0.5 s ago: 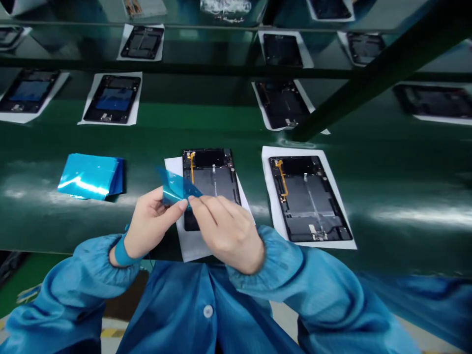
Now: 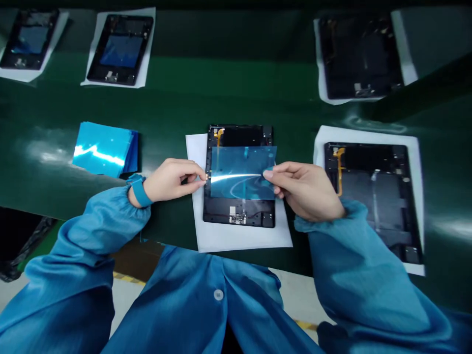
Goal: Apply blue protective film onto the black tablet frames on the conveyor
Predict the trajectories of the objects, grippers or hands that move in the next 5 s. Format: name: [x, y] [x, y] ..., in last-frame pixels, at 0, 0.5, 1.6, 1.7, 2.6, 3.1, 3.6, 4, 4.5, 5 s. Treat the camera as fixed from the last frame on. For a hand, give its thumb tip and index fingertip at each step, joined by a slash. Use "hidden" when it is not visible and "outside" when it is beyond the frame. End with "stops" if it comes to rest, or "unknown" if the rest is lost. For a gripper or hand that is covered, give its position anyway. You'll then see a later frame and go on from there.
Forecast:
blue protective film: [243, 172] [246, 168] [246, 167] [246, 168] [243, 167] [242, 167] [238, 160] [244, 172] stops
left hand: [204, 182]/[205, 182] [209, 194]/[209, 195] [210, 195]/[209, 194] [210, 194]/[209, 194] [209, 195]/[208, 194] [209, 194]/[207, 194] [210, 195]/[214, 185] [243, 193]/[250, 177] [201, 125]/[211, 117] [231, 127]/[232, 120]
right hand: [262, 173]/[270, 174] [267, 176]/[273, 177] [265, 176]/[273, 178] [265, 176]/[273, 178] [263, 177]/[271, 177] [263, 176]/[269, 177] [265, 169]/[275, 167] [305, 147]/[300, 158] [237, 175]/[216, 164] [243, 177]/[228, 162]

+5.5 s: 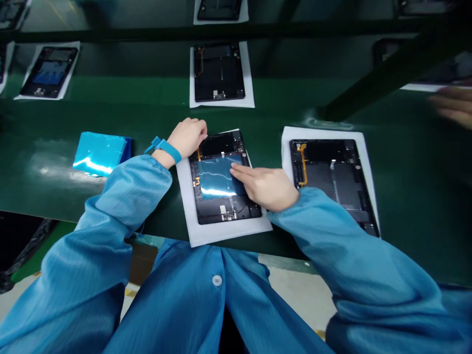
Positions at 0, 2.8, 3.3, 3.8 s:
blue protective film: [221, 176] [231, 60] stops
black tablet frame on white sheet: [223, 177] [231, 60] stops
black tablet frame on white sheet: [219, 72] [172, 79] [169, 77] hidden
left hand: [204, 135]/[205, 136] [185, 147]/[183, 142] [186, 148]/[184, 144] [129, 163]/[114, 162]
right hand: [245, 178]/[231, 170] [192, 88]/[202, 84] [182, 67]/[188, 73] unknown

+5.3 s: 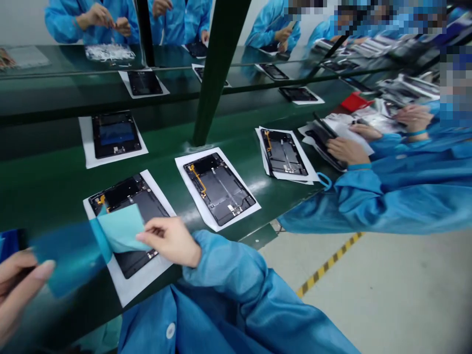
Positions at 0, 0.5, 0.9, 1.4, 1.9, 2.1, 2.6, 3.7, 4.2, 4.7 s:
blue protective film: hidden outside [26, 246] [83, 226] [170, 202] [160, 206] [139, 215] [150, 213] [148, 215] [144, 215]
pale blue backing sheet: [122, 229] outside hidden hidden hidden hidden hidden hidden hidden hidden
right hand: [140, 233]/[147, 236] outside unknown

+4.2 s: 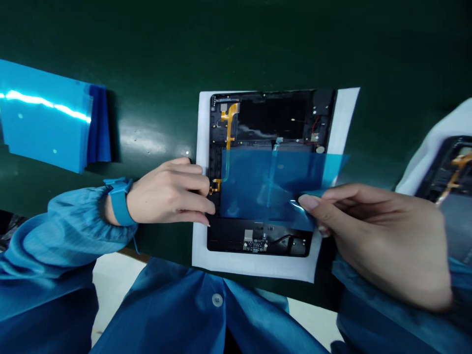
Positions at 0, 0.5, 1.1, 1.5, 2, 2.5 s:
blue protective film: [274, 185] [272, 183] [277, 191] [268, 208] stops
left hand: [215, 222]/[212, 216] [214, 222]/[211, 213] [223, 217]/[233, 188] [273, 184]/[291, 176] [223, 111]/[241, 94] [230, 96]/[237, 94]
right hand: [297, 197]/[308, 199] [294, 197]/[304, 199] [343, 181]/[351, 178] [388, 212]/[362, 203] [226, 219]/[223, 181] [239, 211]/[237, 178]

